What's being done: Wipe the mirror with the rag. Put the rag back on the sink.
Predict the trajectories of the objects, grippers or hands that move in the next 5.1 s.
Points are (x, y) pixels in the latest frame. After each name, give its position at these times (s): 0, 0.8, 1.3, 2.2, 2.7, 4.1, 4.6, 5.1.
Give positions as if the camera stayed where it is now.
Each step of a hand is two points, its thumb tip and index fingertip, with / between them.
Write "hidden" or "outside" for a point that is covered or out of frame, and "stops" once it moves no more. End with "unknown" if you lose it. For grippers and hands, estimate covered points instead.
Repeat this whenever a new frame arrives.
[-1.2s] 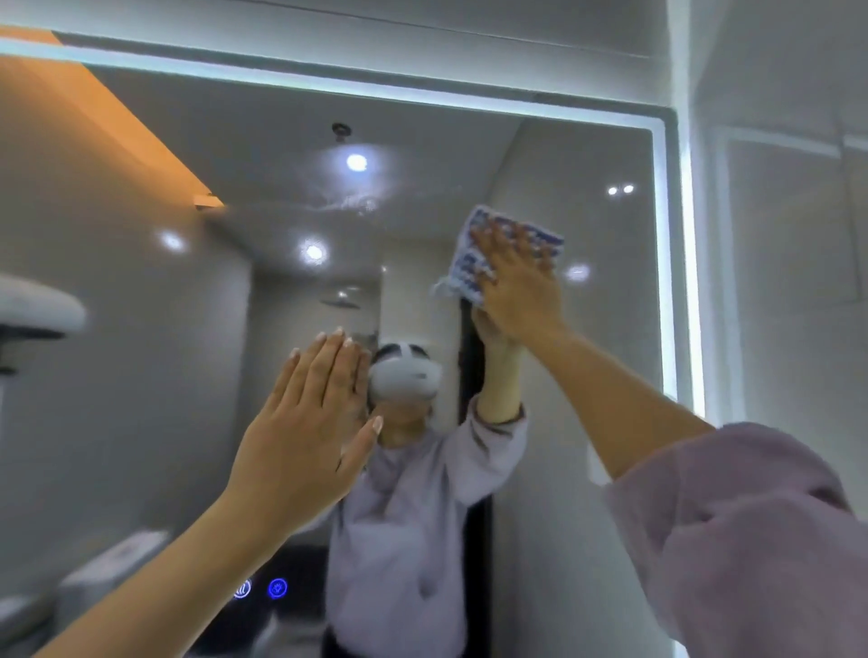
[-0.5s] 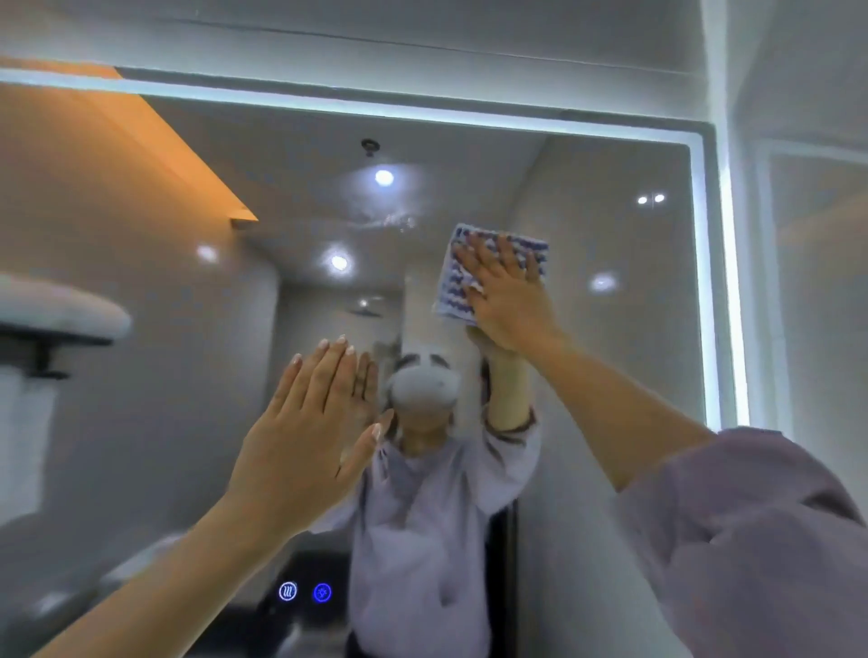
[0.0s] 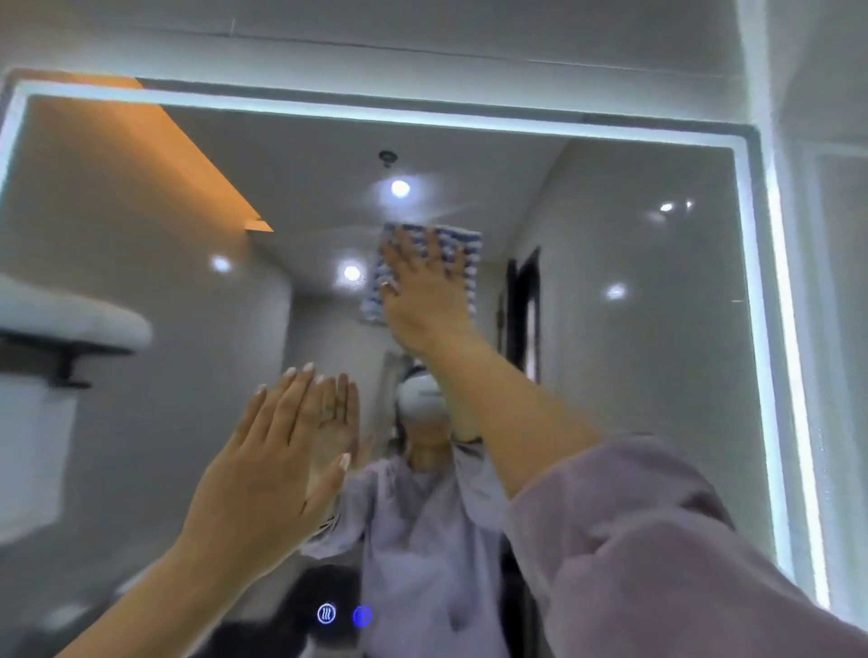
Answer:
blue and white striped rag: (423, 277) (397, 258) (448, 244) (337, 342) outside hidden hidden hidden
left hand: (343, 442)/(311, 388) (242, 476)/(217, 423) (261, 478)/(237, 425) (199, 515)/(179, 450) outside/(182, 595) unknown
right hand: (385, 280)/(388, 236) (359, 261)/(367, 213) (427, 248)/(431, 205) (309, 349)/(305, 308) (421, 643)/(319, 651) unknown

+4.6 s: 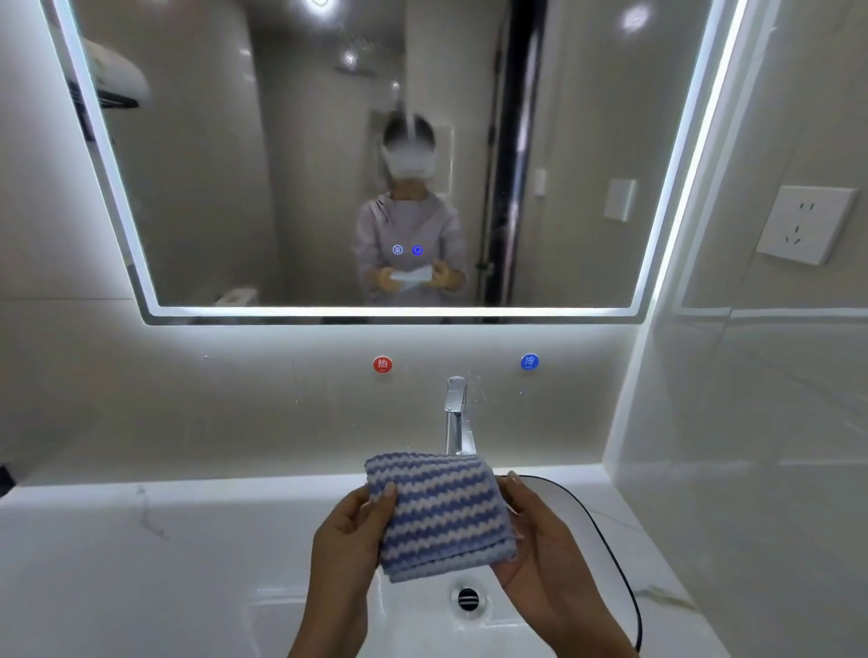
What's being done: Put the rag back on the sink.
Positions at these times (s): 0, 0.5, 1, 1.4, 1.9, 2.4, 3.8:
blue and white striped rag: (439, 516) (404, 519) (346, 507) (371, 512) (535, 496) (601, 458) (579, 500)
left hand: (392, 486)/(392, 485) (389, 480)/(386, 465) (304, 486)/(306, 482) (332, 490)/(329, 491) (504, 479)/(501, 475) (578, 450)/(573, 446) (558, 500)/(551, 496)

